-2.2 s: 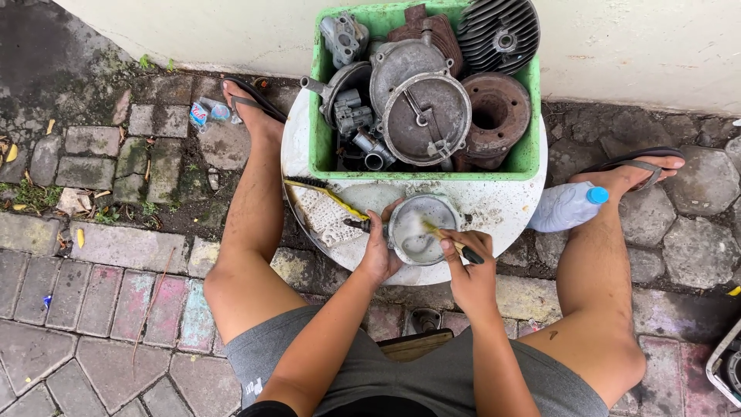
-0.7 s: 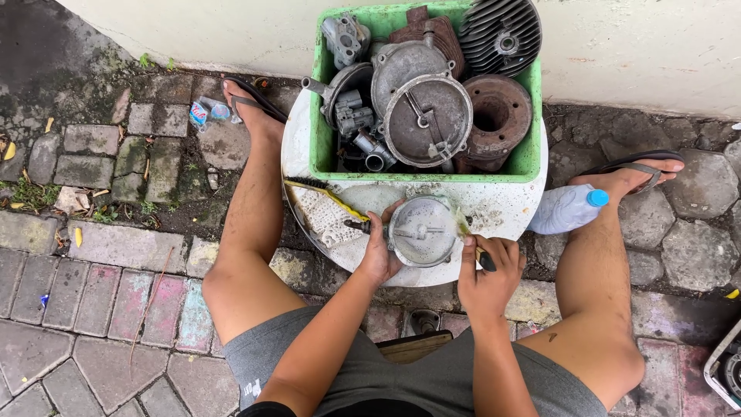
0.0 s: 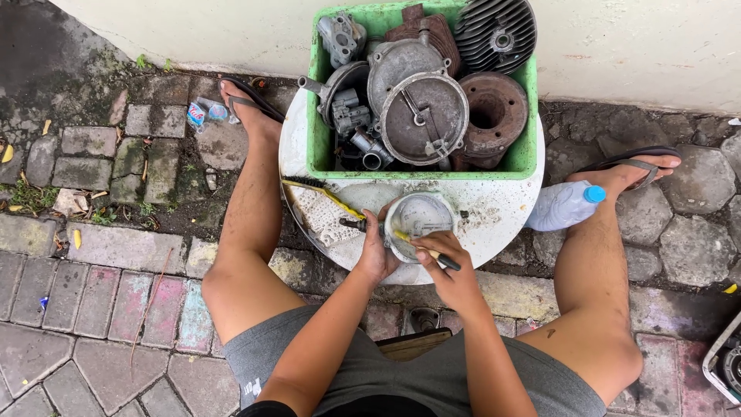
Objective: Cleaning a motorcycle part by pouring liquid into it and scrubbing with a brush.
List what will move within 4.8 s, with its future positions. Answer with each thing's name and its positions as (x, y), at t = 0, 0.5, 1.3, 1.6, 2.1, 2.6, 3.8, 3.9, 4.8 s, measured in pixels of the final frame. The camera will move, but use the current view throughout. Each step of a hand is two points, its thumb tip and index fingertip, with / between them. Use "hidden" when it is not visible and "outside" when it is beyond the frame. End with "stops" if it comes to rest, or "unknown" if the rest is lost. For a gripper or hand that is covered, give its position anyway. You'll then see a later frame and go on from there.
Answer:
small yellow brush with black grip: (428, 250) (461, 242) (442, 253) (438, 247) (449, 246) (466, 245) (453, 240) (438, 247) (443, 242)
right hand: (420, 250)/(411, 242) (452, 241)/(449, 237) (436, 250)/(433, 247) (432, 249)/(425, 238) (442, 246)/(437, 240) (462, 236)/(458, 235) (446, 239)/(440, 231) (431, 248)/(421, 235) (437, 241)/(431, 230)

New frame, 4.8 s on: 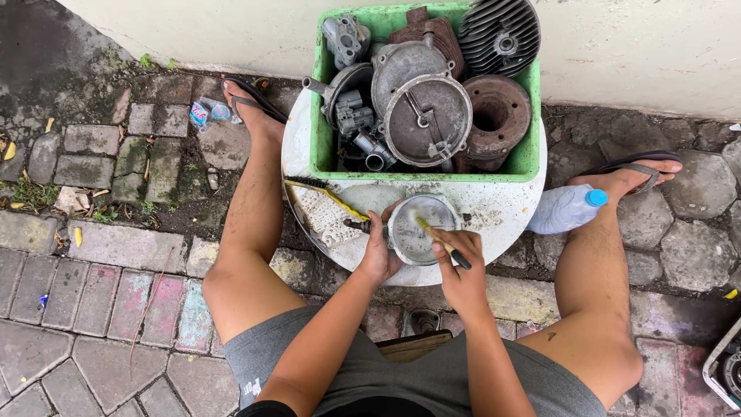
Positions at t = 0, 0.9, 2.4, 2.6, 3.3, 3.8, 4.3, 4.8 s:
small yellow brush with black grip: (445, 243) (458, 244) (458, 246) (442, 246) (403, 281) (395, 259) (450, 222) (442, 245)
round soapy metal engine cover: (423, 229) (422, 230) (422, 232) (422, 234) (394, 258) (414, 258) (419, 235) (424, 227)
left hand: (366, 212)/(401, 199) (367, 211)/(401, 198) (365, 213)/(400, 198) (365, 215)/(400, 200) (343, 243)/(373, 226) (361, 234)/(396, 221) (361, 218)/(398, 205) (365, 212)/(400, 196)
right hand: (438, 242)/(432, 231) (451, 242)/(446, 231) (453, 240)/(447, 234) (435, 244)/(428, 232) (396, 282)/(396, 271) (391, 258)/(390, 252) (443, 226)/(441, 218) (432, 249)/(429, 238)

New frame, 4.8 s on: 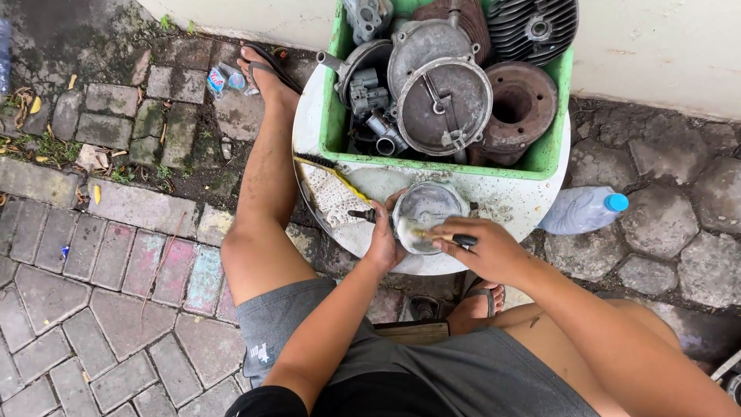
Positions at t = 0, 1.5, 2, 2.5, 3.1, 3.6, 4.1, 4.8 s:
small yellow brush with black grip: (445, 237) (436, 235) (450, 215) (436, 227) (432, 232) (449, 213) (450, 235) (435, 224)
right hand: (435, 241)/(432, 230) (433, 245)/(427, 239) (443, 217)/(440, 213) (432, 232)/(423, 226) (423, 237)/(416, 229) (442, 216)/(440, 209) (441, 239)/(438, 231) (424, 230)/(420, 219)

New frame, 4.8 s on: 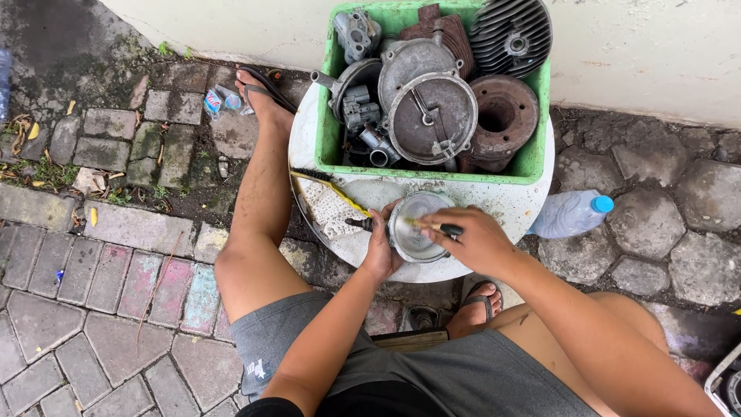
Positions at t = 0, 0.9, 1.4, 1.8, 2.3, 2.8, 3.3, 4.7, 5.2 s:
small yellow brush with black grip: (433, 226) (442, 224) (446, 220) (437, 238) (455, 224) (438, 249) (438, 243) (454, 223) (437, 254)
right hand: (423, 231)/(419, 221) (437, 228)/(436, 222) (440, 222)/(435, 215) (432, 249)/(425, 236) (449, 229)/(444, 217) (434, 251)/(421, 243) (433, 245)/(419, 239) (448, 228)/(441, 219) (431, 257)/(423, 256)

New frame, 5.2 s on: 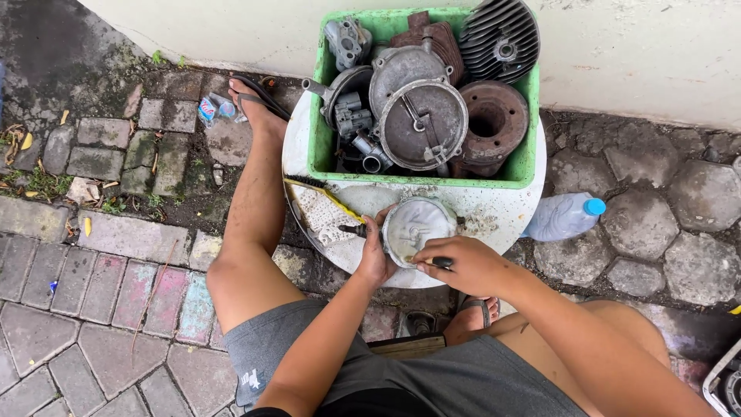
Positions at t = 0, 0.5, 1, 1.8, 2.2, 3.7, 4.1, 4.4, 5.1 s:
small yellow brush with black grip: (428, 261) (441, 240) (449, 228) (433, 251) (449, 230) (436, 246) (431, 254) (432, 249) (446, 235)
right hand: (422, 264)/(415, 263) (436, 244)/(429, 238) (442, 233)/(439, 222) (427, 255)/(418, 249) (443, 236)/(439, 225) (433, 255)/(427, 250) (426, 257)/(418, 253) (431, 253)/(419, 248) (440, 242)/(433, 231)

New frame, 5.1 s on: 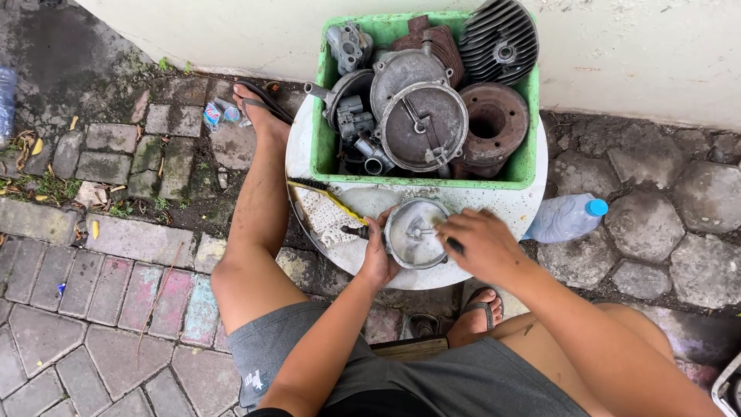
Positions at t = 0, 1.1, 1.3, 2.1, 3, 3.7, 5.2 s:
small yellow brush with black grip: (447, 236) (449, 234) (442, 241) (432, 257) (440, 241) (444, 244) (434, 252)
right hand: (440, 243)/(434, 232) (442, 237)/(438, 229) (439, 246)/(432, 239) (426, 263)/(418, 257) (437, 247)/(432, 246) (439, 252)/(433, 248) (427, 253)/(422, 254)

